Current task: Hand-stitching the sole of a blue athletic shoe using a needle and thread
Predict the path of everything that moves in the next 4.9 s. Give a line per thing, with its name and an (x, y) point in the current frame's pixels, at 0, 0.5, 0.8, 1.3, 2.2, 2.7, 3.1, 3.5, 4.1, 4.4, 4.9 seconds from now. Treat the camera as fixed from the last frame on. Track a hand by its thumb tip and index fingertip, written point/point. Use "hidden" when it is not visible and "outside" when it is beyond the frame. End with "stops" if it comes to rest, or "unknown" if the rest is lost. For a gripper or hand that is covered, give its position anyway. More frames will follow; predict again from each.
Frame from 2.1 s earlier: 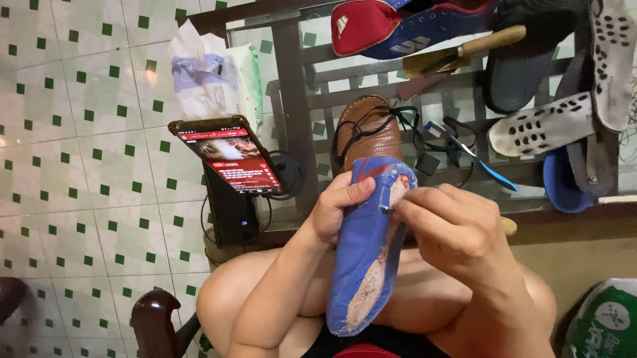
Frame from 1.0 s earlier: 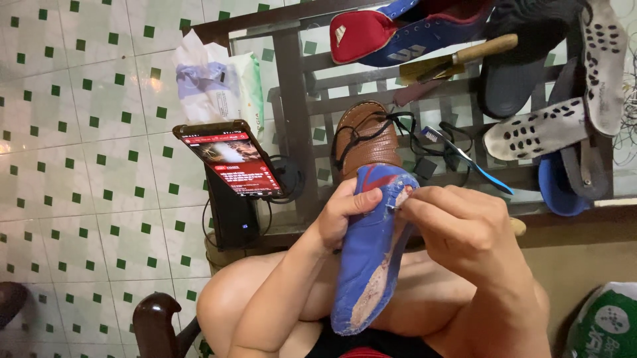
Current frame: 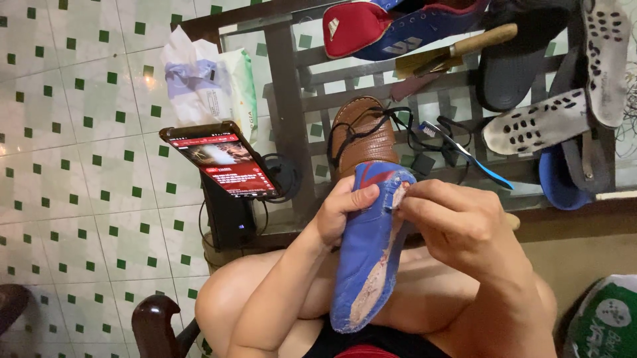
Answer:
blue athletic shoe with stripped sole: (369, 244) (371, 242) (371, 242) (371, 242) (372, 241) (371, 241) (370, 238) (374, 237) (371, 229) (371, 230) (364, 214)
small metal needle: (393, 208) (393, 200) (395, 199) (397, 202) (398, 205) (397, 202) (391, 203) (392, 189) (386, 181) (390, 185) (389, 194)
left hand: (374, 191)/(395, 184) (373, 186)/(391, 180) (374, 189)/(389, 182) (376, 195)/(395, 184) (375, 191)/(394, 182) (374, 190)/(393, 180) (369, 184)/(385, 175) (369, 178)/(385, 175) (365, 171)/(383, 169) (370, 181)/(384, 173) (376, 172)/(382, 164)
right hand: (417, 215)/(401, 209) (413, 202)/(402, 198) (412, 200)/(406, 196) (421, 208)/(404, 202) (422, 204)/(407, 206) (418, 204)/(402, 202) (416, 201)/(396, 200) (407, 189)/(400, 184) (404, 182)/(394, 175) (412, 187)/(399, 181) (415, 181)/(394, 196)

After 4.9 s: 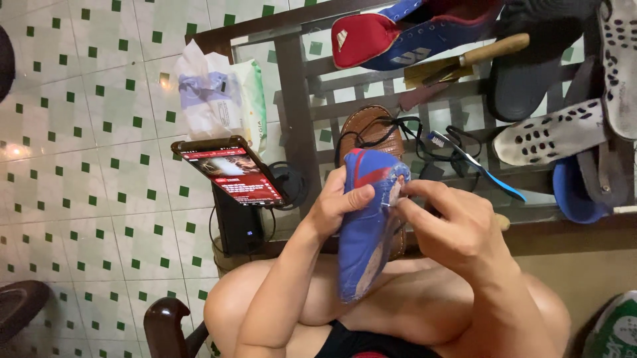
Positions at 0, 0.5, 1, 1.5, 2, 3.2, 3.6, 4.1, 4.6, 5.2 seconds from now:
small metal needle: (392, 206) (388, 203) (391, 196) (390, 199) (386, 197) (384, 195) (383, 192) hidden hidden hidden
left hand: (380, 183)/(387, 174) (367, 169)/(382, 164) (369, 172)/(380, 168) (367, 169)/(381, 166) (364, 166)/(378, 168) stops
right hand: (419, 193)/(398, 207) (412, 191)/(395, 203) (409, 188)/(395, 199) (409, 190)/(394, 198) (407, 185)/(391, 198) (405, 185)/(385, 196) (400, 182)/(384, 194) (400, 182)/(389, 192) (404, 176)/(386, 188) (405, 176)/(388, 189)

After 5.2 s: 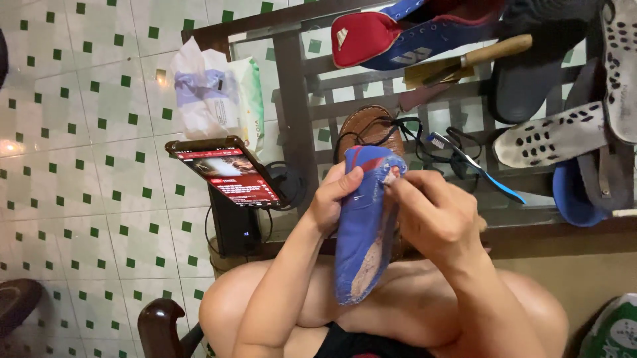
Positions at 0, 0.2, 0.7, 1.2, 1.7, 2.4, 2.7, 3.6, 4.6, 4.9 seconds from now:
small metal needle: hidden (381, 196) (382, 196) (382, 197) (383, 198) (389, 191) (392, 188) (385, 195) stops
right hand: (408, 178)/(391, 191) (405, 188)/(387, 199) (403, 185)/(390, 193) (406, 179)/(390, 189) (408, 193)/(387, 198) (408, 191)/(392, 199) (413, 177)/(398, 192) (415, 183)/(395, 194) (404, 186)/(397, 199) (403, 182)/(396, 195)

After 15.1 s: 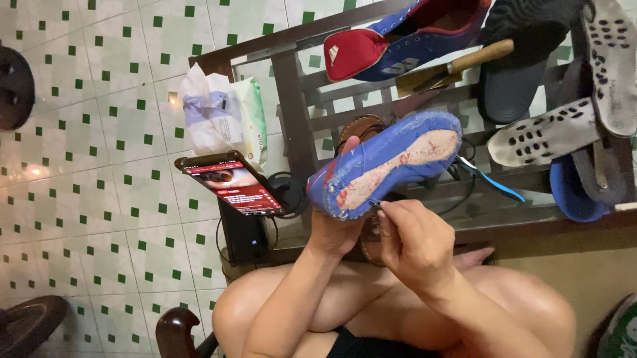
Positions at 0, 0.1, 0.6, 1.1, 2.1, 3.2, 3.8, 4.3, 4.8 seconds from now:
blue athletic shoe with stripped sole: (386, 164) (386, 160) (382, 157) (385, 160) (387, 163) (385, 163) (376, 196) (360, 223) (353, 236)
small metal needle: (375, 204) (378, 202) (364, 210) (355, 218) hidden (388, 186) (427, 170) (412, 187) (412, 187)
left hand: (373, 189)/(355, 143) (376, 190)/(357, 144) (351, 173)/(351, 144) (365, 187)/(356, 151) (361, 201)/(354, 164) (359, 207)/(352, 172) (351, 207)/(354, 169) (326, 165)/(376, 167) (336, 161)/(382, 180)
right hand: (379, 212)/(381, 201) (382, 206)/(383, 200) (370, 219)/(372, 209) (366, 224)/(364, 214) (402, 190)/(400, 187) (393, 190)/(393, 188) (452, 175)/(433, 170) (447, 181)/(419, 188) (450, 180)/(422, 190)

